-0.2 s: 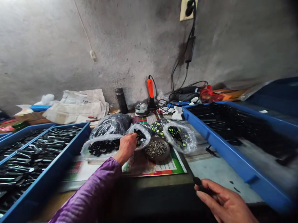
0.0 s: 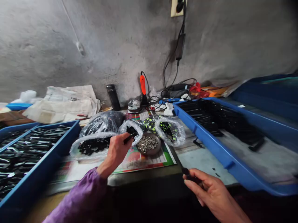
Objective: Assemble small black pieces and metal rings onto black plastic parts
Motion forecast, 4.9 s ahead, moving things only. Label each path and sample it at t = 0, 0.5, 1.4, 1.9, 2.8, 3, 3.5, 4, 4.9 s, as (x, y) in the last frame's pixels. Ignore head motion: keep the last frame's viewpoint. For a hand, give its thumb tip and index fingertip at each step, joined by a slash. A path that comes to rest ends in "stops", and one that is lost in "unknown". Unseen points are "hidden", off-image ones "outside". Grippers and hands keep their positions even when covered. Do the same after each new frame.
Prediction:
long black plastic handle part: (191, 177) (182, 198) (178, 213) (178, 218) (179, 217) (176, 217) (175, 218) (175, 219) (172, 214)
small black plastic insert: (129, 138) (155, 179) (163, 193) (165, 190) (165, 200) (171, 206) stops
left hand: (131, 139)/(130, 145) (163, 187)/(166, 186) (173, 203)/(173, 201) (174, 203)/(174, 203) (169, 202)/(165, 205) (175, 215)/outside (181, 221)/outside (180, 219)/outside (176, 216)/(175, 222)
right hand: (183, 179)/(184, 183) (176, 199)/(175, 205) (174, 218)/outside (174, 220)/outside (176, 219)/(173, 219) (175, 219)/(170, 207) outside/(169, 207) outside/(167, 211) (173, 203)/(178, 215)

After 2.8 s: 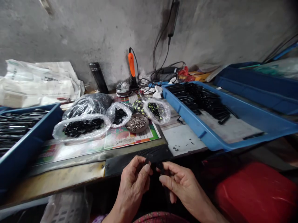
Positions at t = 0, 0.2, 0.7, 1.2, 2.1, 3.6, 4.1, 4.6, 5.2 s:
long black plastic handle part: (161, 173) (159, 173) (157, 173) (157, 175) (155, 171) (116, 163) (107, 165) (98, 166) (104, 180)
small black plastic insert: (150, 163) (155, 166) (157, 167) (158, 167) (157, 166) (119, 157) (109, 159) (101, 160) (107, 172)
left hand: (153, 163)/(150, 167) (157, 171)/(155, 178) (162, 174)/(161, 179) (161, 173)/(160, 180) (158, 172)/(157, 177) (116, 160)/(120, 167) unknown
right hand: (158, 174)/(156, 175) (157, 174)/(154, 168) (158, 177)/(153, 168) (157, 179)/(151, 171) (157, 163)/(160, 172) (136, 111)/(135, 114) (101, 125)/(103, 126) (101, 128)/(101, 128) (113, 142)/(115, 141)

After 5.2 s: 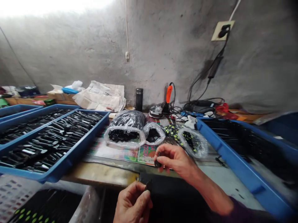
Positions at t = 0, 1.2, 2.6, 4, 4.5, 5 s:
long black plastic handle part: (146, 190) (173, 204) (179, 207) (163, 185) hidden hidden
small black plastic insert: (149, 184) (175, 199) hidden hidden hidden hidden
black plastic piece with stem: (157, 163) (182, 191) (181, 201) (166, 177) hidden hidden
left hand: (151, 188)/(148, 198) (178, 202)/(172, 213) (185, 205)/(179, 215) (169, 182)/(162, 194) unknown
right hand: (155, 157)/(155, 158) (182, 183)/(181, 187) (178, 188)/(179, 200) (177, 158)/(175, 154) (178, 158)/(175, 154) (178, 156)/(176, 158)

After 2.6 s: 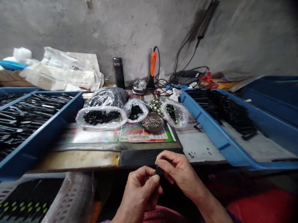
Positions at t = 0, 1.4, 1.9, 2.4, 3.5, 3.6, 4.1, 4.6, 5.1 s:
long black plastic handle part: (156, 175) (143, 159) hidden hidden (145, 162) stops
black plastic piece with stem: (159, 170) (146, 151) hidden hidden (148, 152) stops
left hand: (162, 173)/(157, 180) (147, 157)/(142, 166) unknown
right hand: (156, 160)/(158, 168) (160, 132)/(158, 128) (161, 131)/(158, 128) (160, 129)/(158, 132) (155, 157)/(156, 165) (155, 159)/(155, 167) (155, 161)/(153, 171) (146, 163)/(148, 165) (146, 158)/(149, 164)

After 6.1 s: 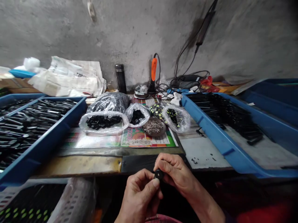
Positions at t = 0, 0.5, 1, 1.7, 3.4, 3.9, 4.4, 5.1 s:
long black plastic handle part: (157, 177) (153, 171) (152, 172) (154, 171) hidden hidden (156, 166) (159, 171)
black plastic piece with stem: (159, 173) (157, 162) (156, 163) (158, 163) hidden hidden (159, 158) (162, 161)
small black and green button: hidden hidden hidden hidden hidden hidden (179, 125) (164, 171)
left hand: (159, 177)/(155, 185) (158, 171)/(152, 178) (156, 172)/(152, 180) (159, 172)/(154, 180) unknown
right hand: (157, 160)/(158, 174) (154, 163)/(153, 166) (153, 167)/(152, 167) (154, 167)/(153, 167) (178, 123)/(175, 126) (174, 127)/(175, 128) (180, 127)/(179, 128) (164, 172)/(166, 174)

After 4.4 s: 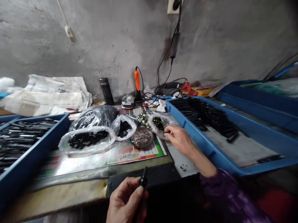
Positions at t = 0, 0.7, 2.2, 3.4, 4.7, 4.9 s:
long black plastic handle part: (142, 184) (147, 188) (147, 191) (143, 193) stops
black plastic piece with stem: (145, 173) (149, 177) (150, 179) (145, 180) stops
small black and green button: (165, 133) (150, 188) (150, 191) (146, 192) stops
left hand: (146, 185)/(143, 184) (147, 189)/(144, 187) (148, 195)/(146, 193) (143, 194)/(144, 195) stops
right hand: (166, 135)/(165, 136) (150, 189)/(152, 191) (147, 189)/(155, 178) (150, 194)/(148, 190) (146, 196)/(146, 189) (147, 198)/(146, 191)

